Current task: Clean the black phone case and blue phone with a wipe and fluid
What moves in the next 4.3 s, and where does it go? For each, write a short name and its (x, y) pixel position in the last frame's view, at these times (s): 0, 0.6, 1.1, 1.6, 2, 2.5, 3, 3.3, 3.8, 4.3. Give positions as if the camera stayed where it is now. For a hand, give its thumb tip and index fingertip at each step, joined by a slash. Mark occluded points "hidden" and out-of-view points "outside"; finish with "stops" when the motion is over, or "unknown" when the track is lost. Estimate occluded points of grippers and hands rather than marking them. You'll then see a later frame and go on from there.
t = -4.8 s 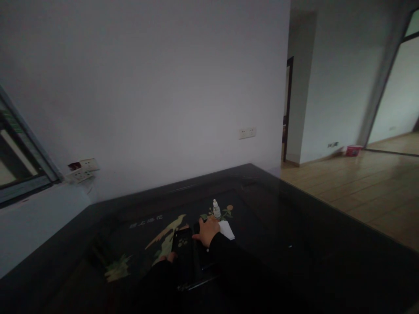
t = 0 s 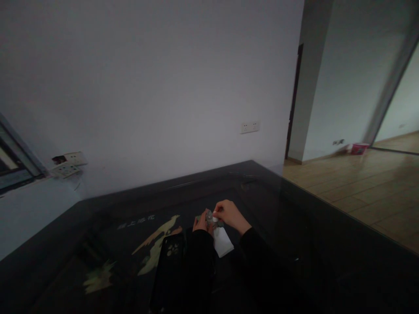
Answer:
dark phone case: (170, 269) (170, 269) (170, 269) (170, 269) (170, 269) (173, 266) (171, 269) (180, 277) (202, 298) (209, 305)
white wipe: (223, 242) (223, 242) (223, 242) (223, 242) (223, 242) (219, 242) (224, 237) (227, 231) (200, 268) (203, 280)
left hand: (210, 225)/(207, 211) (213, 226)/(210, 214) (213, 225)/(210, 215) (213, 226)/(210, 215) (212, 229)/(206, 211) (168, 260)/(163, 244) (155, 265)/(156, 256) unknown
right hand: (213, 208)/(213, 205) (213, 207)/(210, 204) (209, 210)/(212, 207) (214, 207)/(215, 203) (219, 237)/(229, 234) (224, 245)/(225, 239) (223, 239)/(226, 233) (226, 229)/(228, 229) (202, 273)/(195, 273) (205, 283)/(197, 283)

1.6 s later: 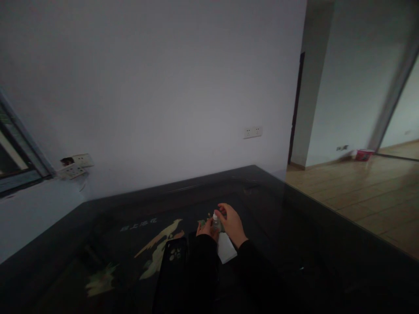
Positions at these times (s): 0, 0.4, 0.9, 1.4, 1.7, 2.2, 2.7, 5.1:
dark phone case: (172, 274) (172, 274) (175, 271) (173, 274) (183, 282) (206, 304) (212, 311) (205, 283)
white wipe: (226, 249) (226, 249) (222, 247) (227, 242) (230, 236) (204, 273) (207, 286) (204, 283)
left hand: (216, 230)/(214, 219) (215, 233)/(210, 215) (171, 264)/(167, 247) (158, 269)/(159, 260) unknown
right hand: (217, 211)/(219, 208) (222, 242)/(232, 239) (227, 250)/(228, 244) (227, 244)/(230, 238) (230, 234)/(232, 234) (206, 278)/(199, 278) (209, 289)/(202, 288) (200, 286)/(196, 292)

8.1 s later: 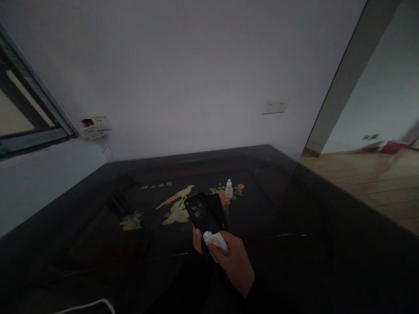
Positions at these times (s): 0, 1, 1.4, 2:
dark phone case: hidden (215, 233) (214, 233) (199, 226)
white wipe: (215, 243) (219, 257) (220, 257) (223, 235)
right hand: (212, 242)/(211, 243) (217, 264)/(214, 265) (220, 262)/(215, 266) (224, 239)/(217, 238)

